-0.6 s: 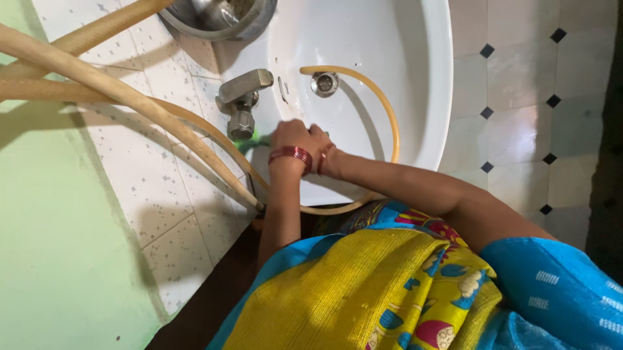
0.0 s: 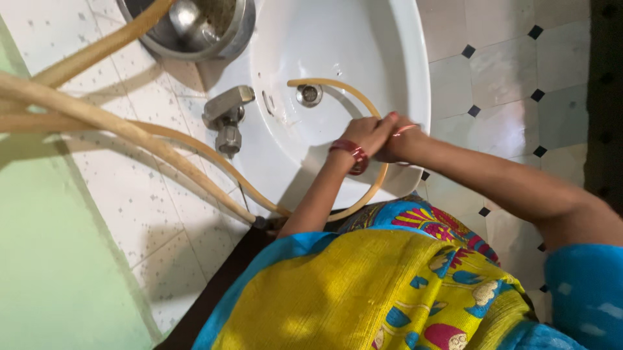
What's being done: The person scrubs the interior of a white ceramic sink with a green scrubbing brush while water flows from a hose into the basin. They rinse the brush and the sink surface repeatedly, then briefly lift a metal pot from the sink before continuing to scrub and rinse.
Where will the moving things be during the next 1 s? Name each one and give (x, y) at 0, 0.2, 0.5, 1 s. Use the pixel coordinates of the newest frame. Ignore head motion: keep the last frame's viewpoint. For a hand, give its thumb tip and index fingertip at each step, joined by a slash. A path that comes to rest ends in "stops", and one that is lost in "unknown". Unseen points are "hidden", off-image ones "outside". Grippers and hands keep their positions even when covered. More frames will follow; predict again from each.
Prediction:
green scrubbing brush: (297, 122) (311, 113) (312, 119) (310, 113)
left hand: (390, 116)/(378, 135) (349, 105)/(340, 108) (362, 121)/(351, 124) (349, 114)/(341, 115)
right hand: (373, 154)/(379, 147) (333, 131)/(337, 122) (338, 144)/(340, 131) (326, 141)/(329, 119)

